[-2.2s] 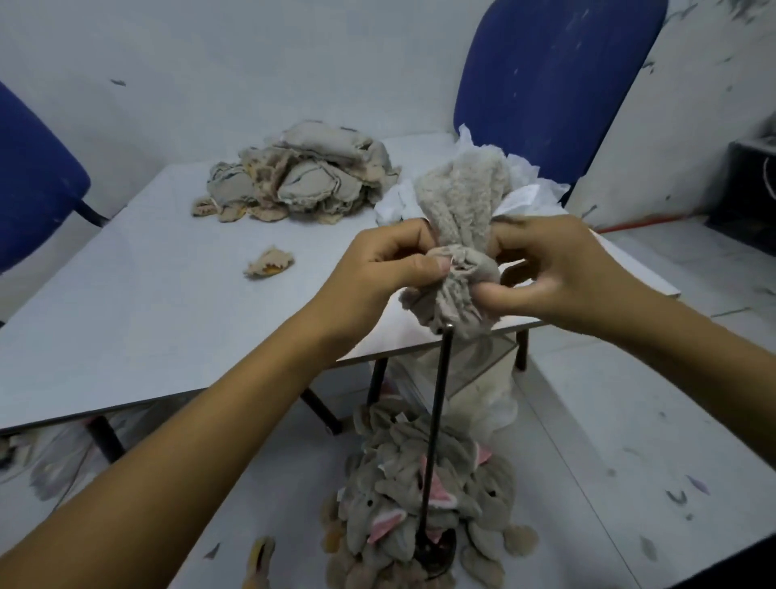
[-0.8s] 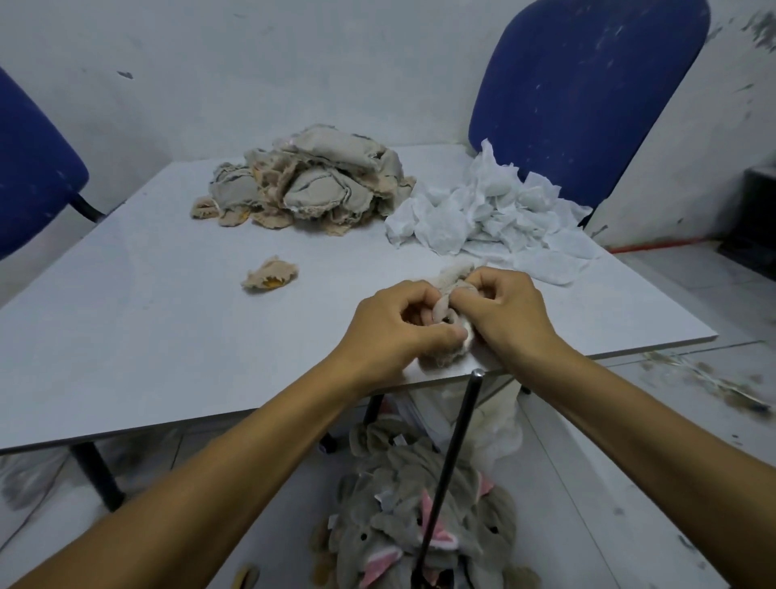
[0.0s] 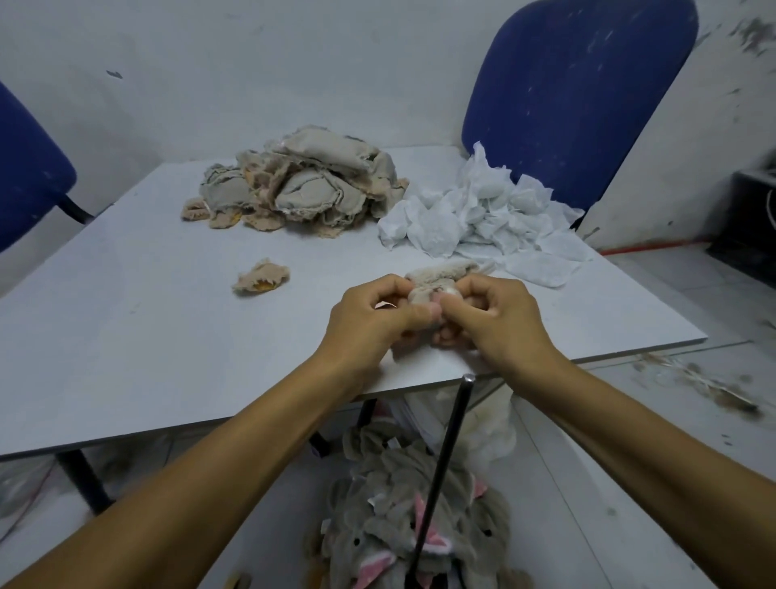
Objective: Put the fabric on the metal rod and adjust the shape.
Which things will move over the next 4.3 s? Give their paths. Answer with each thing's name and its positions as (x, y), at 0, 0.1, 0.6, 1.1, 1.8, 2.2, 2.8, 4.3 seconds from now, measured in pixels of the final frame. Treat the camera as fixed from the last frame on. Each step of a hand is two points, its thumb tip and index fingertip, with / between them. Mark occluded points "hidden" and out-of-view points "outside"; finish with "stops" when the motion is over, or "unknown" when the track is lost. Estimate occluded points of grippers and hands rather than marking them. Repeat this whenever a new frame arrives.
grey plush elephant skin with pink hat: (436, 291) (436, 294) (436, 302) (427, 291) (433, 300) (440, 295) (388, 292) (416, 324)
left hand: (445, 310)/(428, 308) (445, 314)/(430, 310) (445, 328)/(442, 317) (417, 303)/(413, 305) (424, 299)/(420, 307) (426, 318)/(444, 304) (396, 305)/(396, 306) (428, 302)/(426, 265)
right hand: (435, 296)/(443, 315) (436, 294)/(443, 316) (446, 291)/(456, 311) (421, 307)/(436, 312) (423, 314)/(441, 329) (442, 298)/(460, 318) (421, 280)/(410, 281) (450, 228)/(437, 239)

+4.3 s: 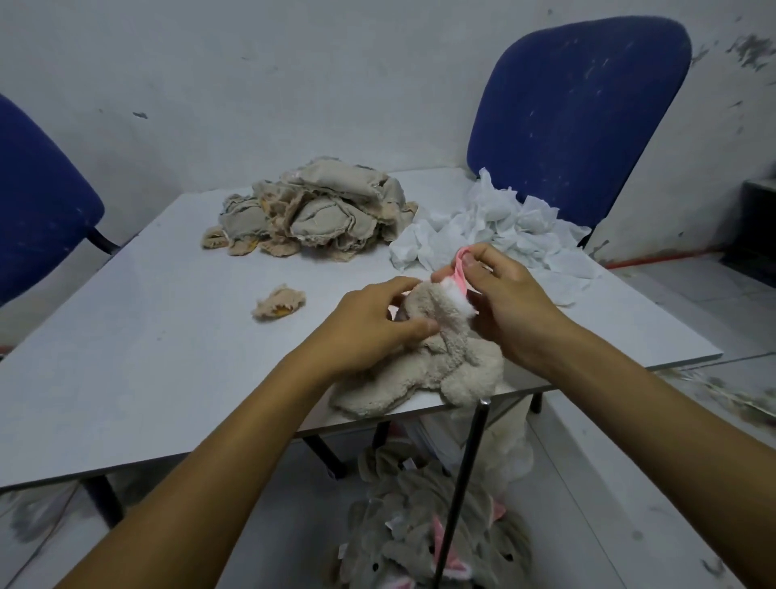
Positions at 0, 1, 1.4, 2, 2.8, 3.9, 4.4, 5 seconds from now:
grey plush elephant skin with pink hat: (430, 346) (443, 306) (464, 348) (496, 436) (469, 426) (473, 467) (474, 455) (470, 457)
left hand: (441, 324)/(438, 289) (465, 347)/(438, 305) (459, 403)/(430, 373) (485, 493)/(501, 367) (473, 453)/(470, 387) (452, 553)/(514, 408) (435, 438)/(446, 429) (476, 450)/(465, 432)
right hand: (460, 253)/(449, 264) (479, 331)/(475, 320) (489, 378)/(485, 369) (505, 439)/(527, 379) (472, 451)/(483, 384) (482, 478)/(473, 406) (489, 433)/(494, 366) (475, 452)/(484, 436)

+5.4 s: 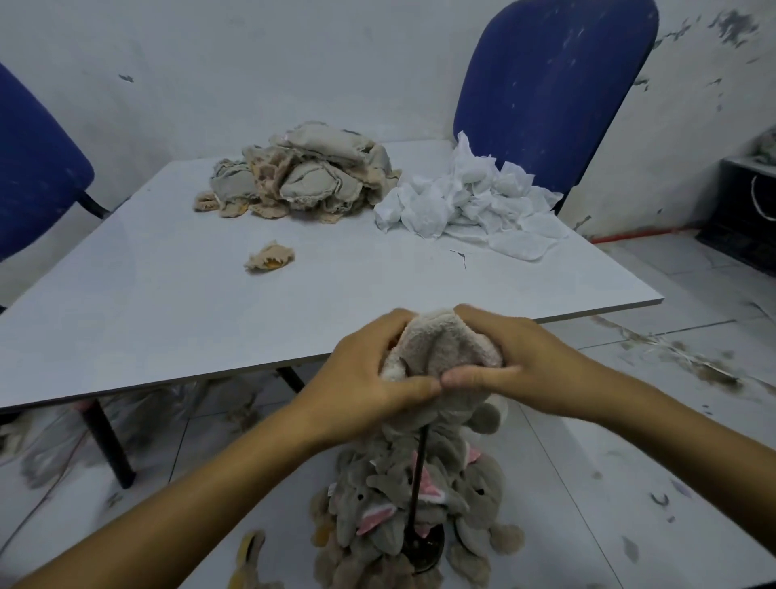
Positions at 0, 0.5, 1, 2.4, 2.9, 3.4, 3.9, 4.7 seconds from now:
grey plush elephant skin with pink hat: (436, 364) (430, 378) (432, 374) (432, 354) (432, 361) (429, 368) (418, 289) (379, 278)
left hand: (447, 377)/(447, 325) (427, 401)/(416, 384) (434, 361)/(424, 349) (437, 319)/(445, 303) (432, 368)/(433, 347) (427, 412)/(436, 362) (378, 266)/(373, 255) (274, 259)/(288, 248)
right hand: (438, 383)/(426, 339) (423, 379)/(434, 358) (439, 424)/(425, 398) (440, 351)/(446, 345) (434, 380)/(445, 366) (437, 414)/(416, 369) (459, 281)/(458, 230) (412, 257)/(408, 221)

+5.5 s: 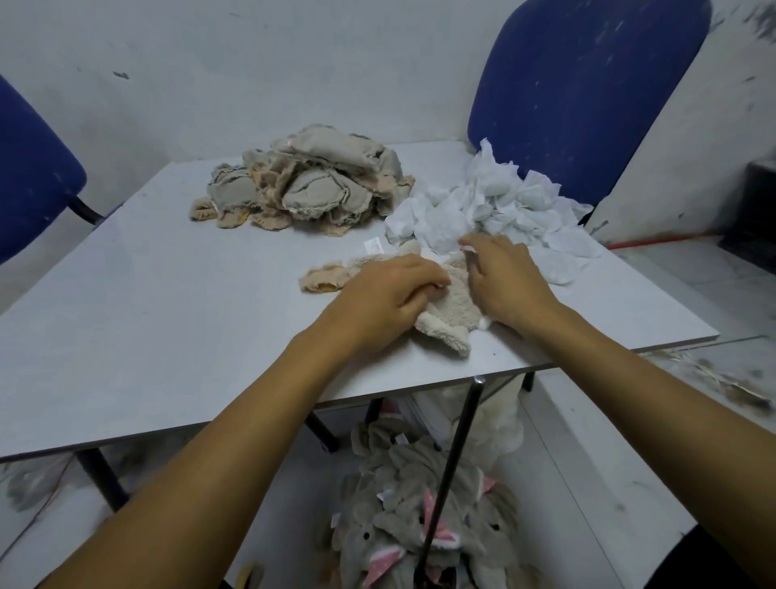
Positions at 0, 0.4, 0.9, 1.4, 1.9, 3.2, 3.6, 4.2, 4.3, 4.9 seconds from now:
grey plush elephant skin with pink hat: (446, 306) (446, 313) (442, 310) (448, 316) (430, 328) (425, 325) (426, 327) (431, 328) (428, 327) (442, 330)
small white pouch: (554, 267) (490, 266) (498, 271) (503, 246) (454, 282) (453, 297) (458, 300) (439, 302) (427, 309) (433, 334)
left hand: (429, 288)/(445, 279) (435, 287)/(446, 282) (432, 282)/(433, 283) (432, 282)/(428, 289) (424, 283)/(432, 266) (410, 279)/(422, 270) (419, 280)/(429, 271) (420, 272)/(429, 262) (414, 275)/(427, 261) (458, 304)/(448, 253)
right hand: (477, 265)/(463, 241) (502, 274)/(485, 241) (490, 287)/(505, 259) (483, 246)/(493, 237) (439, 281)/(443, 275) (437, 299)/(420, 276) (427, 295)/(415, 284) (434, 290)/(447, 273) (436, 297)/(426, 280) (438, 304)/(442, 252)

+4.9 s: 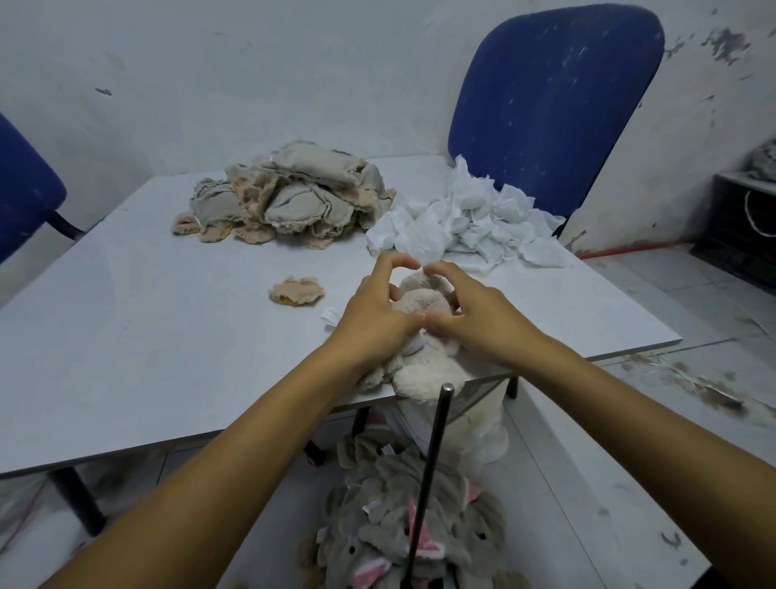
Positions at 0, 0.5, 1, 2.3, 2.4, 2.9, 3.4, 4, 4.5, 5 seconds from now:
grey plush elephant skin with pink hat: (420, 340) (418, 348) (417, 349) (414, 346) (408, 345) (409, 345) (407, 339) (407, 338) (407, 344) (397, 348)
small white pouch: (411, 344) (405, 338) hidden (389, 321) (385, 307) (391, 300) (389, 297) (390, 296) (394, 313) hidden
left hand: (434, 314)/(424, 265) (423, 303)/(433, 289) (405, 303)/(426, 279) (403, 330)/(426, 267) (396, 311)/(408, 273) (391, 312)/(398, 281) (389, 308)/(397, 296) (396, 304)/(405, 296) (397, 330)/(416, 274) (398, 316)/(412, 275)
right hand: (415, 314)/(420, 263) (422, 299)/(412, 287) (421, 301)/(409, 291) (412, 304)/(407, 282) (407, 306)/(397, 292) (410, 304)/(394, 290) (413, 302)/(396, 288) (407, 298)/(393, 284) (411, 310)/(404, 276) (405, 312)/(396, 278)

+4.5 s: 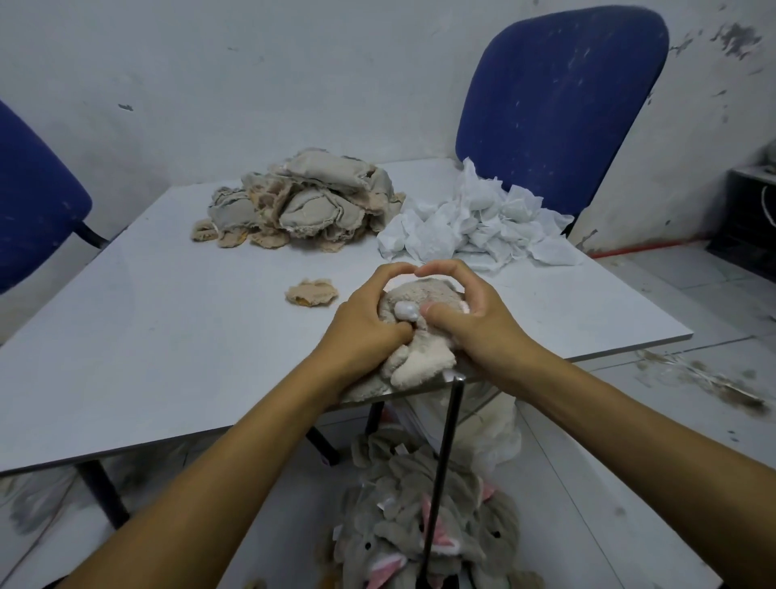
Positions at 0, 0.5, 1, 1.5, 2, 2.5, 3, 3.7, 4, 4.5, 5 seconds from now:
grey plush elephant skin with pink hat: (420, 340) (411, 344) (419, 349) (416, 354) (418, 340) (430, 318) (441, 315) (428, 306) (432, 317) (453, 366) (422, 335)
left hand: (410, 327)/(428, 273) (411, 314)/(423, 274) (419, 332)/(429, 275) (415, 319)/(422, 278) (391, 285)/(406, 252) (407, 287)/(413, 252) (386, 279)/(381, 248) (388, 270)/(386, 243) (394, 265)/(385, 222) (434, 346)/(443, 279) (416, 276)/(388, 270)
right hand: (423, 308)/(415, 275) (418, 309)/(408, 277) (434, 304)/(423, 274) (416, 318)/(405, 278) (420, 305)/(405, 237) (433, 263)/(449, 201) (456, 262)/(445, 244) (454, 261)/(450, 246) (475, 258)/(469, 242) (445, 310)/(437, 303) (464, 203)/(416, 205)

